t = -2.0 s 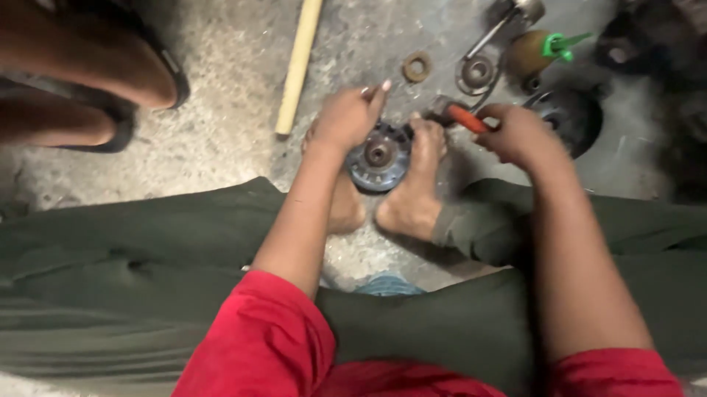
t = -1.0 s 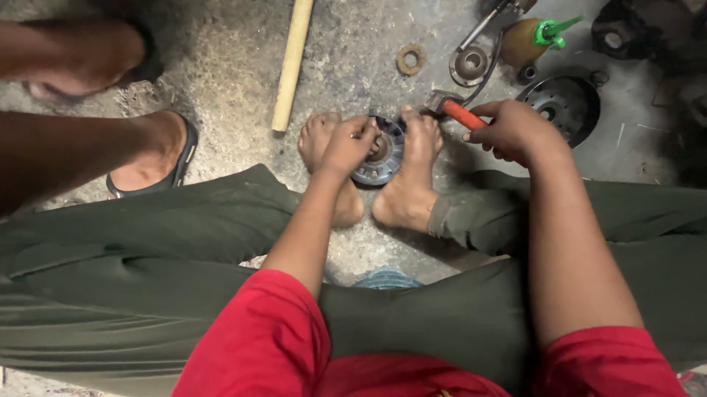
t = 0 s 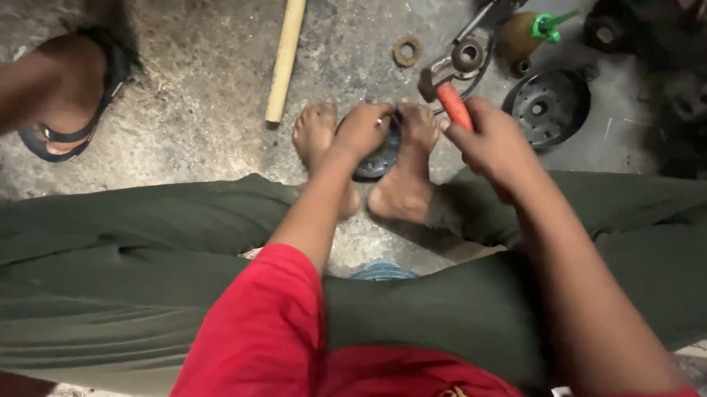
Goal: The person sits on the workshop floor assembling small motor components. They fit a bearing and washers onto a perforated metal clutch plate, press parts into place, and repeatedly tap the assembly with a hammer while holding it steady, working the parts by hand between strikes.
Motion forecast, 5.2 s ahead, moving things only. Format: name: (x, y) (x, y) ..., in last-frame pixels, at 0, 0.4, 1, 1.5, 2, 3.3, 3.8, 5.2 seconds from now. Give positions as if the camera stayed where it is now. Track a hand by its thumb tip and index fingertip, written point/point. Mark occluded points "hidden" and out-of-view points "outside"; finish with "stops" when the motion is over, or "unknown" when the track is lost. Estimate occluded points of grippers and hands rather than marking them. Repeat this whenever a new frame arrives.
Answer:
small hammer with orange handle: (452, 101) (431, 141) (433, 145) (396, 154) (445, 149) (478, 114) (480, 112) (475, 108)
thin metal punch: (380, 121) (390, 120) (388, 125) (387, 127) (385, 130) (385, 100) (389, 101) (346, 108)
left hand: (388, 118)/(394, 109) (389, 121)/(386, 120) (387, 120)/(389, 109) (381, 119)/(383, 115) (385, 137)/(387, 130) (369, 115)/(377, 99) (376, 118)/(380, 98) (370, 97)/(365, 113)
right hand: (447, 134)/(460, 134) (417, 173)/(429, 150) (414, 166)/(426, 141) (402, 171)/(417, 155) (434, 168)/(443, 148) (474, 132)/(480, 129) stops

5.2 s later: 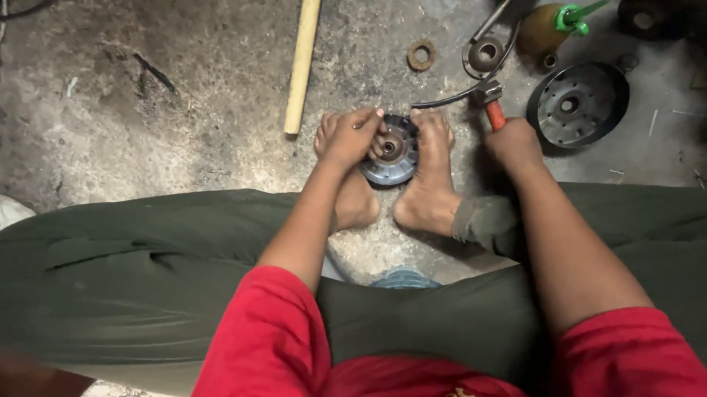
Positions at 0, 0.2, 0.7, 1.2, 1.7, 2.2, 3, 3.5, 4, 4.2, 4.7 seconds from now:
small hammer with orange handle: (495, 114) (495, 113) (497, 114) (491, 108) (417, 147) (433, 156) (434, 158) (488, 108) (476, 110) (461, 120) (458, 120)
thin metal punch: (360, 126) (361, 127) (365, 128) (385, 132) (396, 128) (407, 124) (407, 143) (381, 122) (377, 122) (379, 116) (374, 116)
left hand: (382, 114)/(379, 129) (382, 115)/(378, 128) (386, 114)/(384, 120) (392, 124)/(389, 115) (401, 134)/(410, 109) (407, 118)/(406, 91) (404, 135)/(406, 104) (390, 117)/(385, 98) (389, 117)/(384, 102) (391, 113)/(394, 94) (387, 113)/(391, 100)
right hand: (494, 136)/(499, 133) (493, 135)/(498, 133) (495, 136)/(499, 132) (490, 134)/(498, 125) (429, 164)/(433, 143) (423, 166)/(428, 145) (435, 171)/(442, 156) (469, 138)/(480, 131) (465, 138)/(475, 124) (454, 149)/(466, 130) (454, 147)/(465, 132)

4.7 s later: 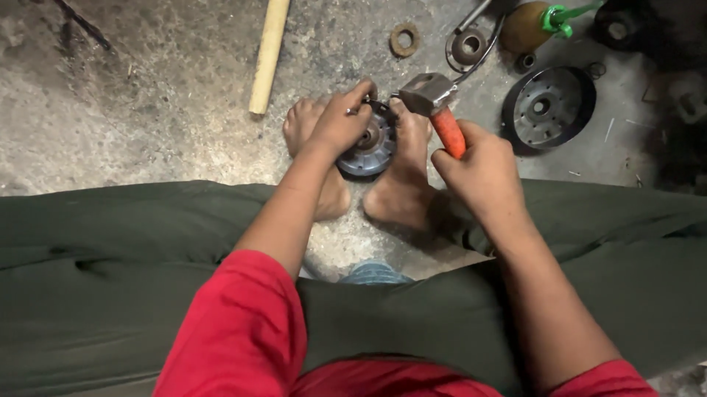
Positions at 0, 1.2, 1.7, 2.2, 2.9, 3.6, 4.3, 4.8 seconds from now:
small hammer with orange handle: (445, 126) (471, 144) (463, 111) (452, 117) (442, 120) (429, 136) (480, 142) (421, 141)
thin metal punch: (353, 110) (382, 104) (358, 100) (355, 105) (357, 102) (382, 107) (383, 105) (369, 116)
left hand: (367, 108)/(372, 94) (382, 103)/(386, 71) (372, 99)/(375, 72) (369, 102)/(374, 78) (374, 100)/(375, 81) (376, 104)/(383, 70) (378, 102)/(382, 89) (370, 113)/(375, 88)
right hand: (440, 153)/(451, 138) (435, 164)/(438, 147) (449, 138)/(454, 127) (441, 142)/(448, 124) (435, 145)/(444, 132) (421, 161)/(431, 143) (431, 162)/(438, 159) (418, 158)/(427, 135)

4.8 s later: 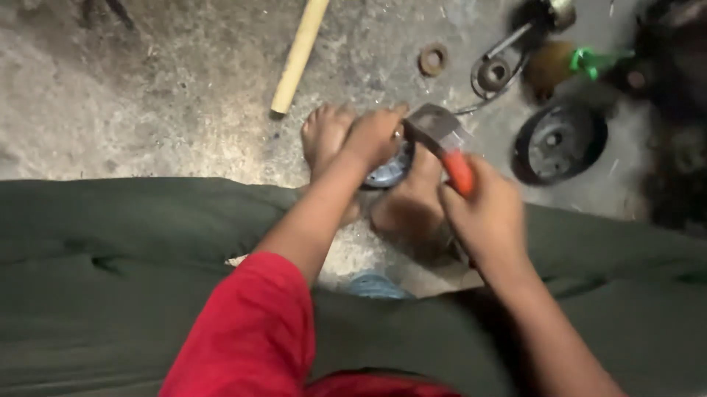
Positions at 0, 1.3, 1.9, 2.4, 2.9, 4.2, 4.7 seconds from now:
small hammer with orange handle: (455, 165) (471, 151) (476, 149) (475, 153) (476, 152) (476, 157) (474, 163)
thin metal punch: (398, 133) (371, 107) (379, 122) (410, 123) (407, 116) (414, 126) (409, 137)
blue-grey perforated clutch plate with hub: (383, 156) (383, 156) (390, 152) (395, 161) (397, 155) (396, 160) (397, 167)
left hand: (399, 130)/(407, 107) (384, 94)/(382, 87) (367, 135)/(368, 113) (388, 143)/(406, 130) (390, 131)/(398, 112) (389, 135)/(410, 123) (383, 144)/(410, 135)
right hand: (451, 182)/(462, 160) (467, 172)/(481, 168) (474, 167)/(483, 165) (468, 170)/(483, 170) (473, 171)/(481, 171) (471, 172)/(477, 175) (474, 176)/(476, 179)

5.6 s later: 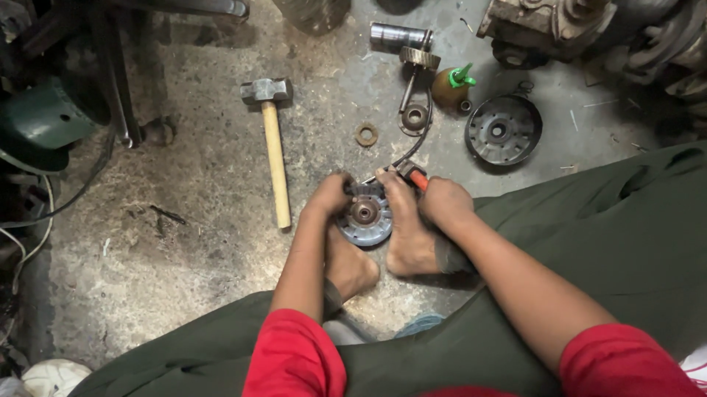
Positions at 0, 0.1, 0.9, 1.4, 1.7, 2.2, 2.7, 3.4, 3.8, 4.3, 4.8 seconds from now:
small hammer with orange handle: (419, 180) (419, 181) (418, 180) (416, 181) (416, 181) (419, 182) (413, 172) (385, 217) (386, 219) (386, 223) (394, 230)
thin metal punch: (360, 185) (363, 184) (342, 197) (327, 206) (327, 213) (345, 214) (351, 212) hidden hidden hidden hidden
left hand: (351, 201)/(352, 184) (352, 202)/(349, 187) (337, 175)/(332, 191) (344, 197)/(343, 210) (342, 199)/(345, 207) (352, 200)/(346, 197) (358, 206)/(357, 199) (371, 208)/(366, 203) (373, 208)/(369, 196) (383, 203)/(381, 198) (370, 198)/(367, 196)
right hand: (423, 194)/(432, 191) (425, 196)/(432, 193) (419, 192)/(427, 194) (422, 193)/(429, 192) (420, 194)/(428, 192) (425, 194)/(431, 191) (406, 183)/(419, 184) (389, 237)/(376, 189) (399, 227)/(400, 206) (392, 229)/(396, 204) (396, 244)/(399, 222)

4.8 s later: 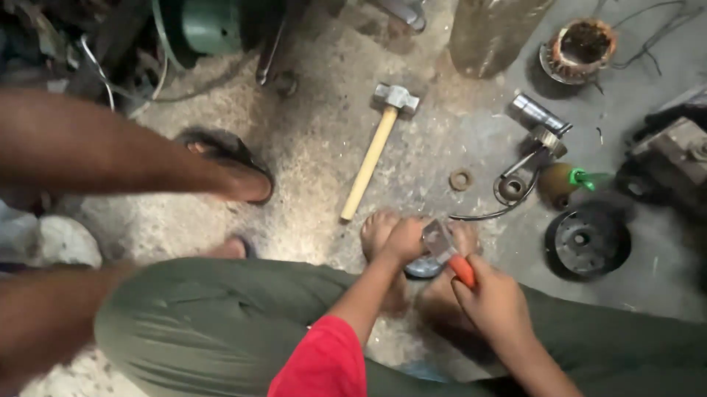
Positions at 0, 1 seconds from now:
small hammer with orange handle: (458, 266) (497, 208)
left hand: (433, 220)/(431, 217) (412, 190)/(412, 186)
right hand: (455, 279)/(466, 261) (493, 224)/(504, 217)

